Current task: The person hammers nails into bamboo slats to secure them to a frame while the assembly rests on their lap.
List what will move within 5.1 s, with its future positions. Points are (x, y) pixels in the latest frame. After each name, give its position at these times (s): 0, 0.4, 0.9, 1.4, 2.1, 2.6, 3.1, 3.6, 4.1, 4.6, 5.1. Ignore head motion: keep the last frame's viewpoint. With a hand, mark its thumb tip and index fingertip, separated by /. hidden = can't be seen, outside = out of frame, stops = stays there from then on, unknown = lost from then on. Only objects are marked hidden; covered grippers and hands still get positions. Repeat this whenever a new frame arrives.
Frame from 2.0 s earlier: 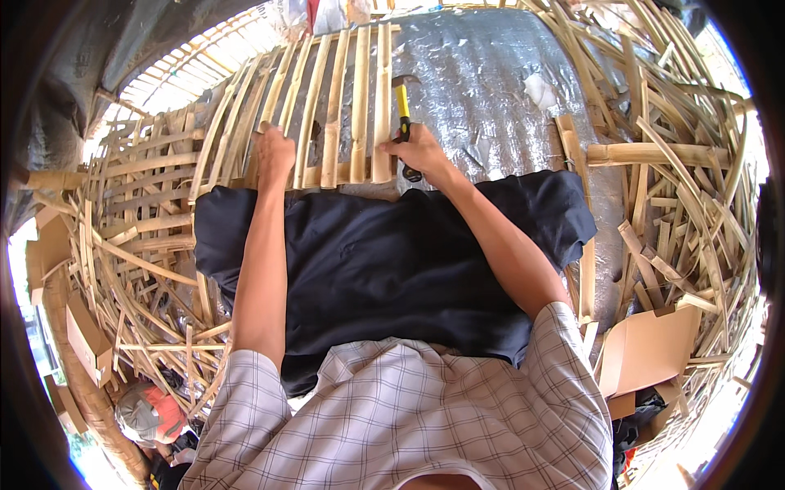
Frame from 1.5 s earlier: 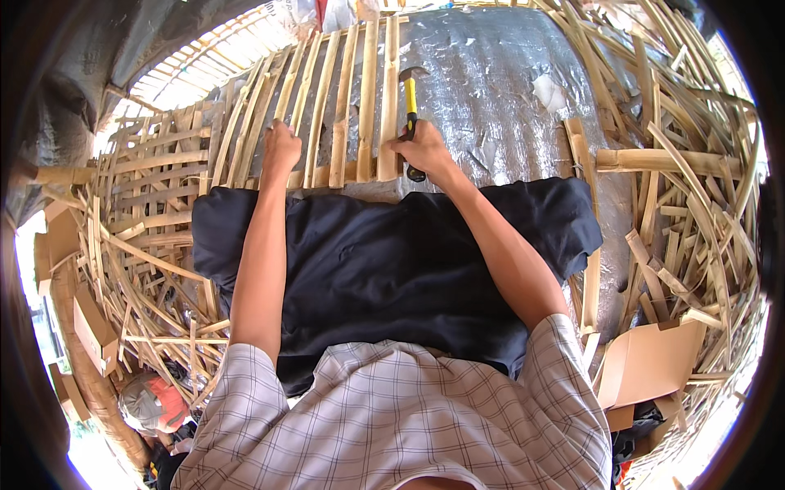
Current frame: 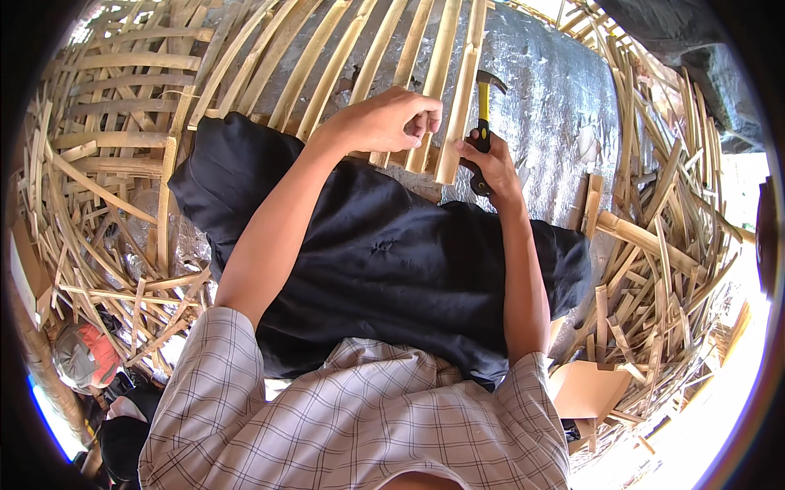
claw hammer with yellow and black handle: (483, 120) (482, 120) (482, 121) (480, 122) (481, 122) (485, 121) (495, 185) (478, 212) (475, 217) (465, 210) (467, 209)
left hand: (417, 139)/(427, 129) (417, 140)/(426, 124) (419, 143)/(429, 124) (418, 147)/(429, 128) (418, 148)/(430, 129) (415, 149)/(425, 119) stops
right hand: (454, 143)/(472, 143) (454, 140)/(471, 142) (453, 140)/(470, 142) (452, 138)/(465, 143) (452, 138)/(462, 142) (463, 131)/(466, 143) (485, 213)/(491, 228) (471, 251)/(482, 245) (470, 246)/(484, 241) stops

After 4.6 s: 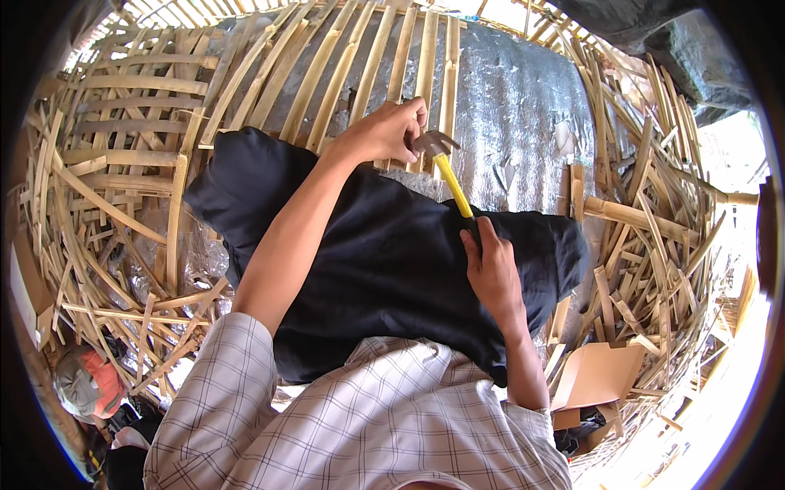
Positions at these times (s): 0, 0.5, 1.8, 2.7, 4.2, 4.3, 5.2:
claw hammer with yellow and black handle: (461, 202) (463, 202) (463, 194) (468, 192) (462, 189) stops
left hand: (411, 158)/(417, 127) (414, 157)/(418, 126) (406, 138)/(422, 117) (411, 143)/(431, 120) (414, 131)/(426, 114) stops
right hand: (466, 233)/(478, 230) (468, 232)/(479, 229) (472, 225)/(484, 222) (477, 222)/(487, 219) (474, 224)/(484, 216) (476, 223)/(485, 215) (482, 215)/(493, 206)

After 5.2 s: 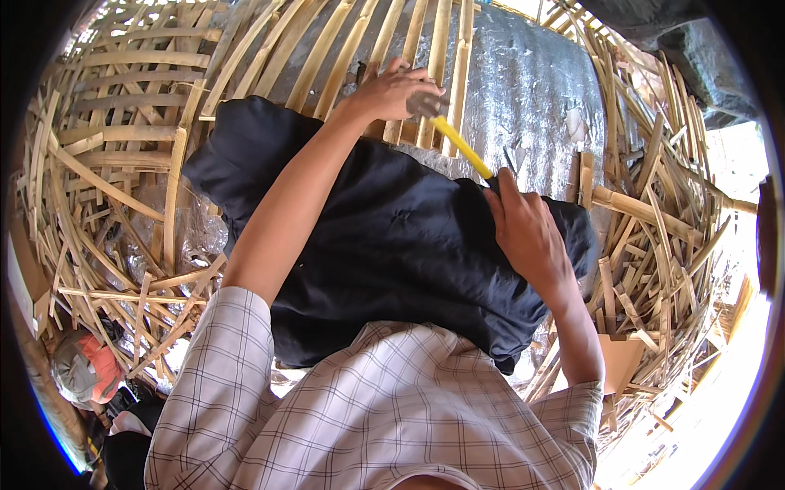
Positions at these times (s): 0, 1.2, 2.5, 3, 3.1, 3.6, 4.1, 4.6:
claw hammer with yellow and black handle: (476, 163) (470, 148) (489, 169) (475, 179) (492, 185) (474, 176) (469, 174) (467, 175)
left hand: (418, 111)/(434, 92) (419, 114)/(436, 88) (419, 109)/(428, 93) (419, 108)/(431, 94) (418, 107)/(433, 93) (406, 97)/(432, 95) (400, 95)/(431, 96) (391, 94)/(430, 91)
right hand: (492, 194)/(504, 186) (489, 182)/(501, 172) (488, 197)/(501, 189) (486, 206)/(501, 206) (486, 203)/(499, 204) (483, 197)/(496, 196) (483, 204)/(498, 200) (476, 208)/(491, 209)

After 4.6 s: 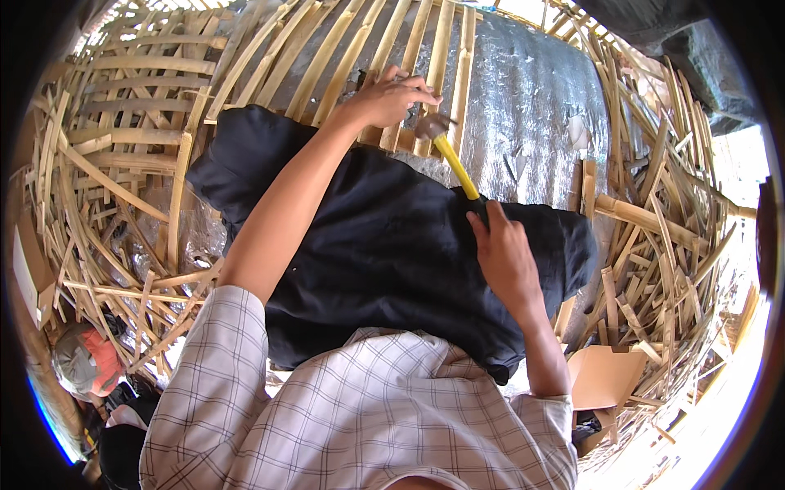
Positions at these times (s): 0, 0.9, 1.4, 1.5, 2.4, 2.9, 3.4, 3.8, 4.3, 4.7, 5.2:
claw hammer with yellow and black handle: (466, 183) (469, 179) (474, 176) (499, 171) (541, 116) (568, 114) (566, 112) (567, 117) (561, 117) (530, 105) (493, 105)
left hand: (395, 101)/(434, 99) (396, 101)/(434, 102) (392, 99)/(431, 98) (394, 100)/(433, 100) (399, 101)/(432, 103) (451, 114)/(462, 116) (484, 135)/(484, 129) (470, 135)/(471, 127) (416, 129)/(420, 115) (388, 75)/(387, 66) (343, 43)/(336, 31)
right hand: (475, 216)/(490, 217) (475, 214)/(488, 217) (477, 217)/(496, 203) (488, 211)/(511, 194) (531, 140)/(536, 158) (557, 113)/(552, 126) (556, 108)/(551, 120) (558, 110)/(553, 120) (551, 115)/(552, 126) (513, 114)/(522, 126) (479, 119)/(490, 132)

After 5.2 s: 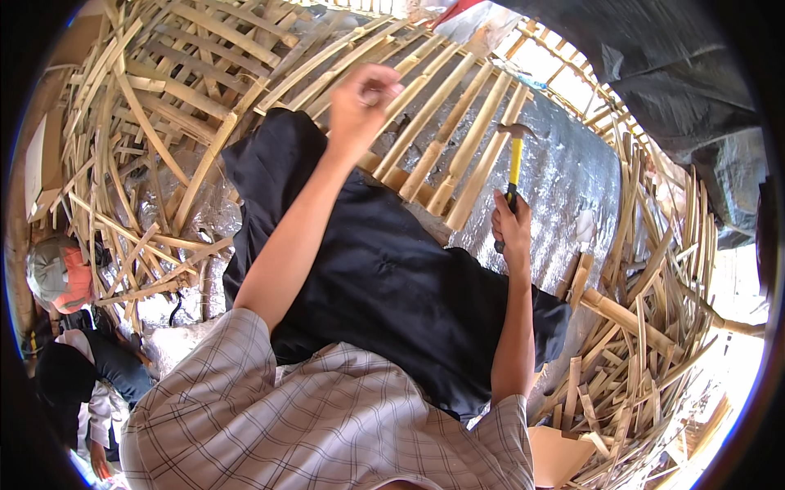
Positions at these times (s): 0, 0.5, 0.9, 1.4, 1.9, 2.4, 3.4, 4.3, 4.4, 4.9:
claw hammer with yellow and black handle: (513, 183) (514, 185) (515, 186) (514, 187) (507, 185) (500, 181) (497, 179) (510, 233) (503, 251) (493, 270)
left hand: (400, 88)/(397, 76) (423, 99)/(427, 94) (428, 110)/(427, 90) (426, 112)/(423, 86) (451, 152)/(455, 145) (456, 206)/(458, 199) (462, 213)/(464, 206) (463, 211)/(463, 188) stops
right hand: (497, 192)/(503, 207) (499, 195)/(505, 208) (500, 195)/(507, 210) (500, 195)/(506, 210) (483, 196)/(492, 205) (469, 198)/(484, 204) (469, 199)/(481, 201) (503, 253)/(504, 254) (495, 275)/(504, 271) (488, 296)/(499, 293)

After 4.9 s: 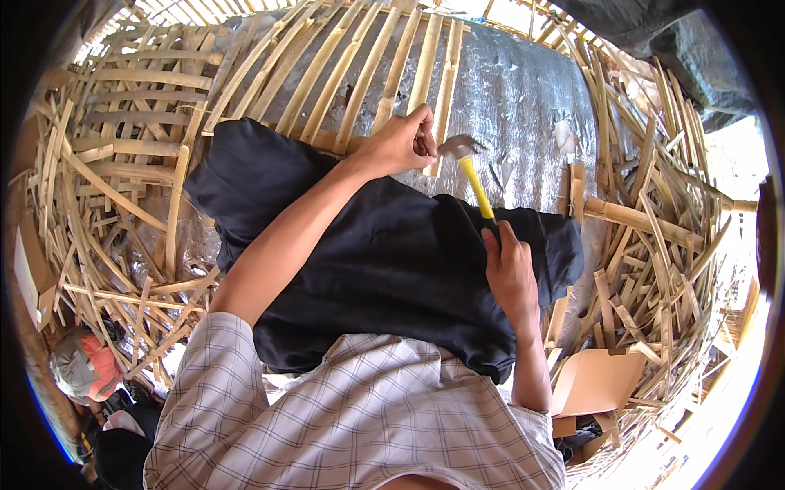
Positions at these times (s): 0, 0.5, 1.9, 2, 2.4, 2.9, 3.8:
left hand: (433, 157)/(423, 135) (432, 158)/(423, 135) (431, 148)/(437, 139) (431, 152)/(436, 144) (432, 162)/(432, 153) (434, 158)/(432, 136) (431, 155)/(429, 136)

